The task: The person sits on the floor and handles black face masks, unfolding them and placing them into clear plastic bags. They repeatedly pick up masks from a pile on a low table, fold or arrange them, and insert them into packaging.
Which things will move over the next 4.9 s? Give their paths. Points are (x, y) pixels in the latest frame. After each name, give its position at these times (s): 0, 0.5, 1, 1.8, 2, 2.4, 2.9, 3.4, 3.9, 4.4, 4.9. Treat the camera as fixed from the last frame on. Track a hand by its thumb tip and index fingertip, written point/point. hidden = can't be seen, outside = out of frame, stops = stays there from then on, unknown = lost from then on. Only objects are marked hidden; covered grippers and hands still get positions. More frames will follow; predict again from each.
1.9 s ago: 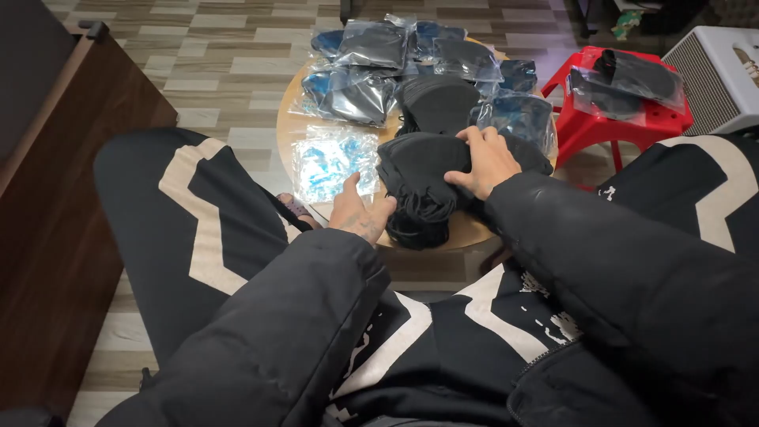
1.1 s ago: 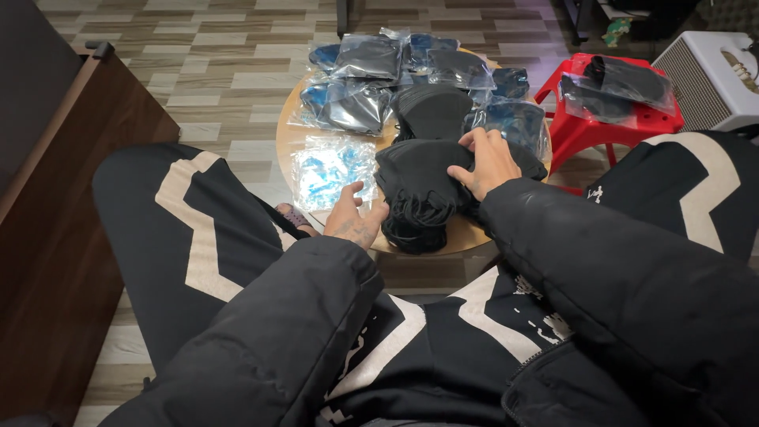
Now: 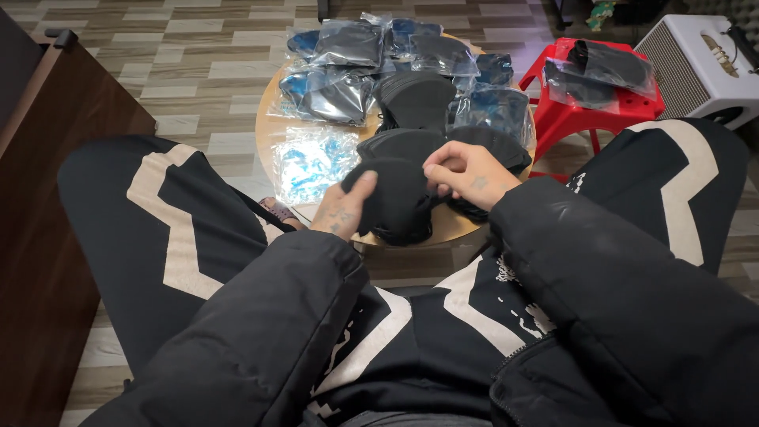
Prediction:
bunch of black face masks: (389, 192) (368, 195) (367, 191) (380, 186) (385, 185) (394, 188) (400, 182) (376, 185) (372, 189) (373, 190) (361, 184)
black face mask: (403, 145) (403, 145) (410, 157) (394, 185) (397, 184) hidden hidden hidden hidden hidden hidden
black face mask: hidden hidden hidden hidden hidden hidden hidden hidden (406, 150) (412, 153) (438, 168)
left hand: (388, 166)/(374, 178) (348, 189)/(329, 193) (349, 181)/(333, 189) (383, 155)/(386, 162) (393, 154)/(397, 160) (371, 153)/(375, 163) (359, 144)/(371, 132) (351, 165)/(343, 180) (356, 169)/(346, 180) (356, 171)/(349, 183) (341, 168)/(338, 176)
right hand: (426, 174)/(425, 168) (427, 167)/(438, 138) (435, 146)/(445, 137) (424, 165)/(430, 163) (424, 163)/(429, 162) (415, 164)/(415, 156) (414, 156)/(411, 165) (421, 164)/(424, 158) (427, 173)/(439, 138) (440, 151)/(450, 135) (467, 143)/(467, 144)

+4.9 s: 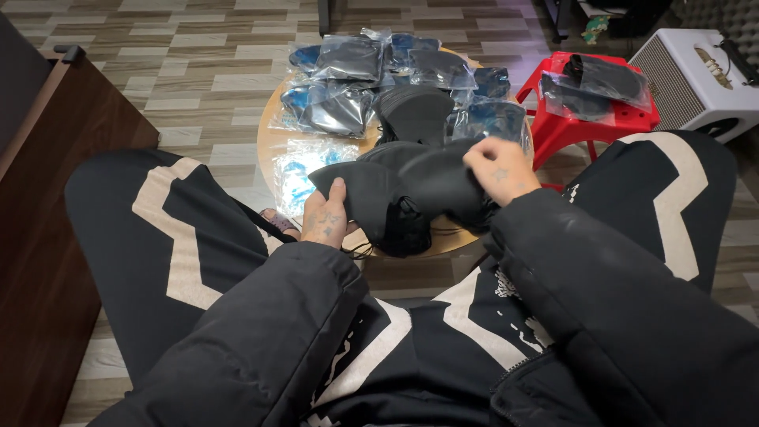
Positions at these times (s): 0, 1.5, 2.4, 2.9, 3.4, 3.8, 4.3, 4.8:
bunch of black face masks: (361, 196) (400, 197) (380, 194) (374, 197) (375, 198) (363, 189) (381, 202) (396, 201)
black face mask: hidden hidden hidden (405, 162) (413, 164) (443, 163) (397, 199) hidden
left hand: (340, 180)/(338, 188) (360, 161)/(376, 148) (360, 181)/(356, 193) (353, 186)/(344, 193) (353, 187)/(342, 194) (344, 177)/(335, 183) (377, 177)/(378, 180) (387, 166)/(387, 184)
right hand: (465, 155)/(465, 156) (419, 176)/(414, 183) (424, 166)/(423, 172) (428, 188)/(439, 150) (439, 156)/(440, 151) (474, 142)/(469, 132) (420, 183)/(426, 179) (416, 183)/(423, 171)

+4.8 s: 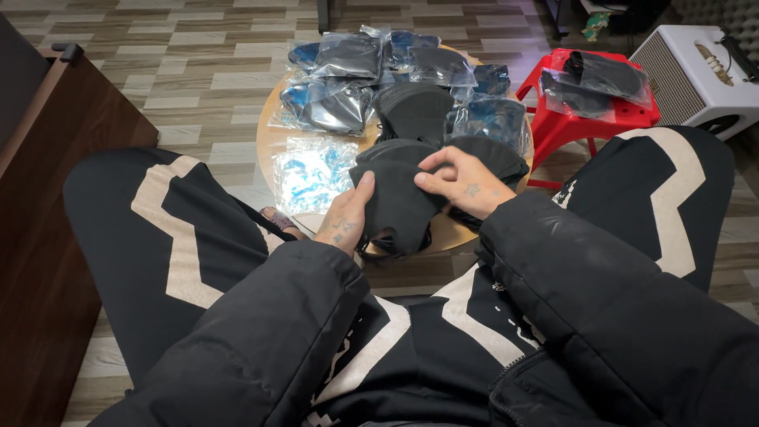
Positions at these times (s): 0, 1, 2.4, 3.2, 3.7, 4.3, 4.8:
bunch of black face masks: (396, 199) (401, 201) (362, 188) (388, 195) (397, 194) (395, 198) (375, 196)
black face mask: hidden hidden (436, 174) (397, 193) hidden hidden hidden
left hand: (387, 163)/(387, 182) (393, 161)/(394, 172) (346, 175)/(341, 185) (361, 140)/(370, 171) (340, 151)/(365, 145) (390, 164)/(376, 182) (351, 179)/(346, 190)
right hand: (417, 181)/(423, 169) (403, 170)/(404, 181) (463, 147)/(462, 147) (421, 177)/(427, 175) (420, 167)/(413, 179) (405, 161)/(406, 177) (422, 185)/(431, 149)

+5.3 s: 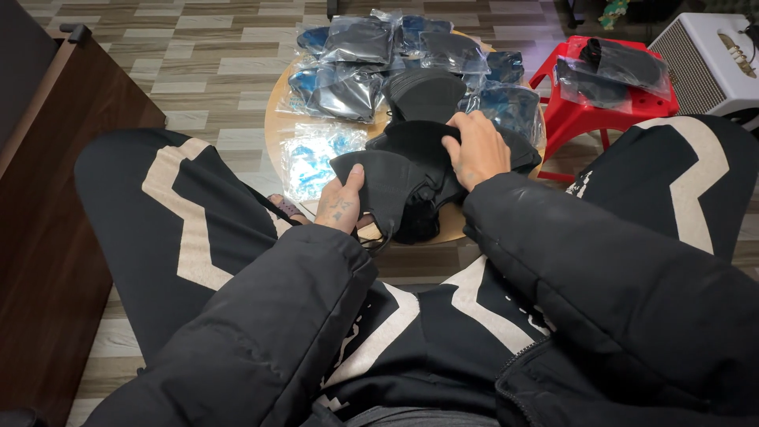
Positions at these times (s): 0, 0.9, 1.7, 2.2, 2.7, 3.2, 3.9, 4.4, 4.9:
bunch of black face masks: (383, 185) (392, 190) (407, 192) (409, 183) (374, 183) (378, 181) (377, 180) (375, 183) (395, 188)
black face mask: (421, 147) (405, 192) hidden hidden hidden hidden hidden hidden hidden
black face mask: hidden hidden hidden hidden (410, 145) (410, 145) (430, 138) (397, 185) (405, 186)
left hand: (360, 167)/(358, 178) (391, 163)/(387, 167) (375, 134)/(396, 137) (361, 136)/(387, 130) (358, 163)/(351, 179) (362, 162)/(354, 177) (359, 163)/(352, 174) (372, 155)/(370, 165) (385, 130)/(390, 165)
right hand: (447, 141)/(451, 134) (425, 173)/(427, 164) (421, 169)/(419, 175) (422, 155)/(416, 165) (434, 162)/(434, 153) (433, 175)/(447, 133) (464, 120)/(457, 116) (426, 166)/(420, 156) (422, 162)/(427, 158)

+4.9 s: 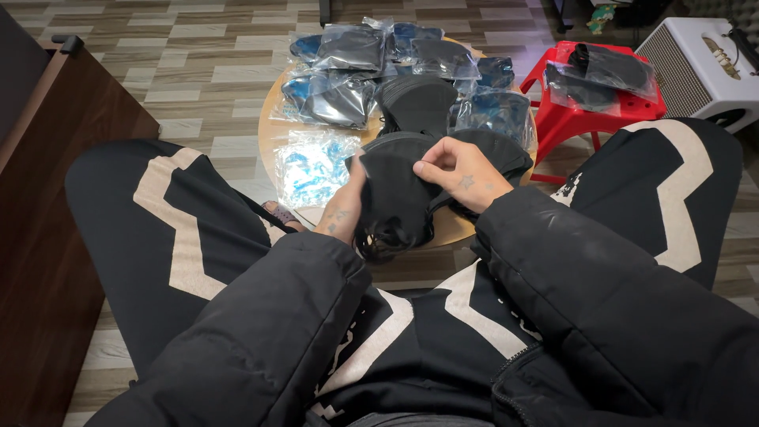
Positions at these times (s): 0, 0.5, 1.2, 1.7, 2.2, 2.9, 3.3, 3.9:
bunch of black face masks: (389, 195) (396, 195) (400, 189) (375, 188) (372, 182) (365, 175) (374, 181) (397, 189)
black face mask: hidden hidden hidden hidden (409, 152) (452, 172) (398, 200) hidden
left hand: (377, 138)/(383, 172) (396, 151)/(381, 173) (355, 139)/(378, 134) (350, 173)/(345, 183) (349, 171)/(342, 175) (343, 161)/(335, 161) (372, 164)/(361, 159) (392, 167)/(392, 166)
right hand: (416, 167)/(421, 164) (412, 168)/(416, 159) (415, 158)/(409, 168) (423, 163)/(424, 164) (424, 184)/(435, 146) (483, 151)/(482, 148) (431, 174)/(426, 168) (431, 171)/(438, 170)

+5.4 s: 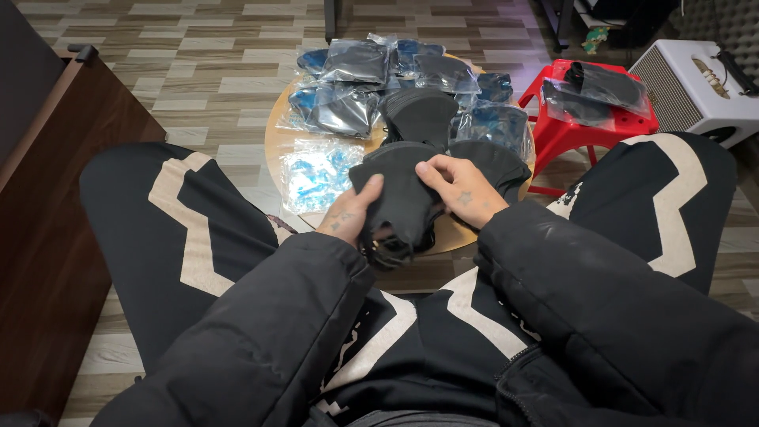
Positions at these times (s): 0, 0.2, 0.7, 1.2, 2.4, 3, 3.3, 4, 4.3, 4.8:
bunch of black face masks: (400, 195) (374, 195) (384, 196) (380, 194) (391, 197) (401, 191) (401, 194) (414, 192) stops
black face mask: hidden (406, 158) (406, 158) (411, 160) (403, 194) hidden hidden hidden hidden hidden
left hand: (386, 169)/(379, 182) (349, 180)/(345, 190) (358, 180)/(355, 192) (356, 179)/(353, 191) (382, 162)/(381, 175) (351, 146)/(379, 142) (356, 150)/(379, 144) (273, 24)/(293, 41) (291, 84)/(301, 93) (303, 49)/(311, 81)
right hand: (417, 166)/(417, 180) (427, 179)/(432, 170) (429, 187)/(439, 151) (422, 175)/(435, 151) (423, 182)/(432, 176) (421, 163)/(418, 182) (418, 164)/(410, 184) (431, 165)/(432, 185) stops

